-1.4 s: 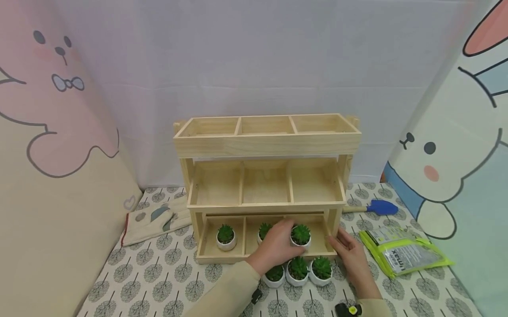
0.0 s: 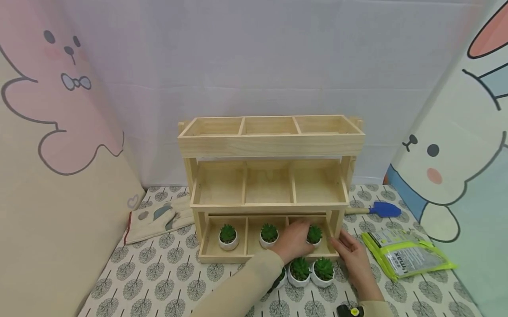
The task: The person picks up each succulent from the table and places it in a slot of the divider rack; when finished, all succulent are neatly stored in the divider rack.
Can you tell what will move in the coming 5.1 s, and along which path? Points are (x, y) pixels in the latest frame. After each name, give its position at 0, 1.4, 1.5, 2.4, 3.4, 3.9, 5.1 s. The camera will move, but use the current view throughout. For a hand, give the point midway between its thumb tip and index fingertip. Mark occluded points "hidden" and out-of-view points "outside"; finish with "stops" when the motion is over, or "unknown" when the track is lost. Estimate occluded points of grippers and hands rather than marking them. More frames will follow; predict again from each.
left hand: (313, 232) (308, 233) (307, 235) (297, 246) (279, 260) (272, 268) (278, 275)

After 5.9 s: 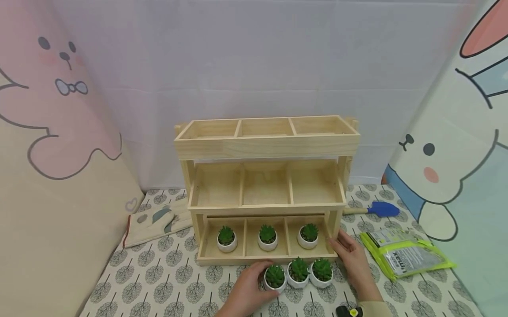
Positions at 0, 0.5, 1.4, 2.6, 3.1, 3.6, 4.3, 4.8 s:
small succulent in white pot: (275, 278) (273, 277) (275, 263) (293, 220) (304, 205) (310, 192) (321, 188) (322, 183)
left hand: (276, 277) (276, 277) (277, 263) (295, 221) (306, 206) (310, 193) (319, 188) (320, 182)

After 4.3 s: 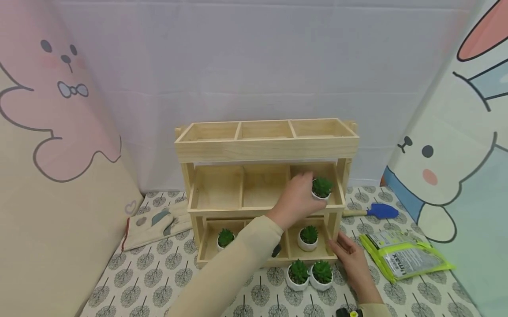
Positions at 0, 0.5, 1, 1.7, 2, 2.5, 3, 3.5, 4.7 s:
left hand: (319, 190) (319, 184) (317, 182) (314, 188) (313, 189) (310, 193) (306, 205) (302, 218) (293, 257)

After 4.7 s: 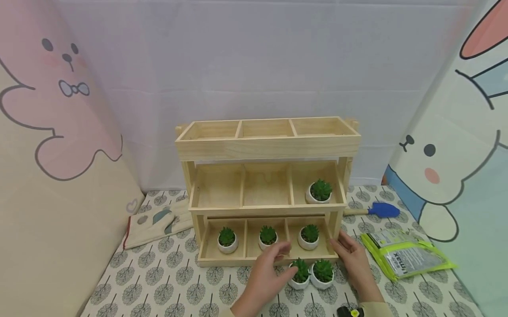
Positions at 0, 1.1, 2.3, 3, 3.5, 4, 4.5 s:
small succulent in white pot: (299, 274) (298, 274) (300, 279) (298, 281) (292, 276) (286, 266) (280, 256)
left hand: (293, 256) (296, 273) (303, 278) (301, 280) (294, 274) (289, 265) (283, 255)

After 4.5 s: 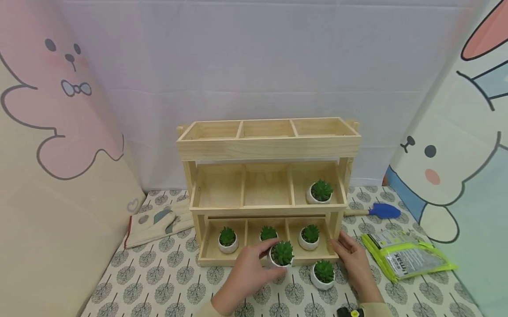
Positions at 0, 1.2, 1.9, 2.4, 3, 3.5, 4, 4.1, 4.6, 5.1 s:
small succulent in white pot: (280, 256) (272, 212) (269, 191) (270, 187) (272, 187) (271, 188) (270, 188) (270, 189) (271, 192) (271, 194)
left hand: (283, 255) (274, 211) (270, 191) (271, 188) (273, 187) (272, 186) (271, 187) (270, 187) (264, 188) (262, 193)

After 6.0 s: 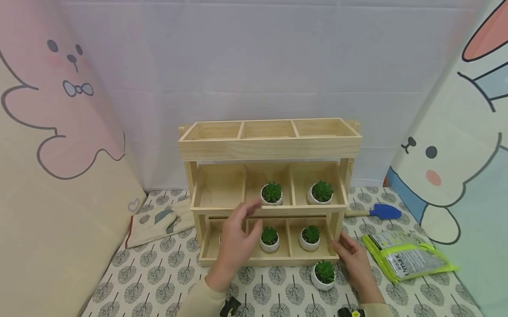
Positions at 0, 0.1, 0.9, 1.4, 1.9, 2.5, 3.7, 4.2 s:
small succulent in white pot: (323, 275) (323, 275) (323, 275) (323, 275) (323, 275) (323, 275) (333, 279) (333, 279)
left hand: (260, 211) (262, 214) (278, 241) (290, 258) (305, 273) (316, 274) (334, 280) (334, 280)

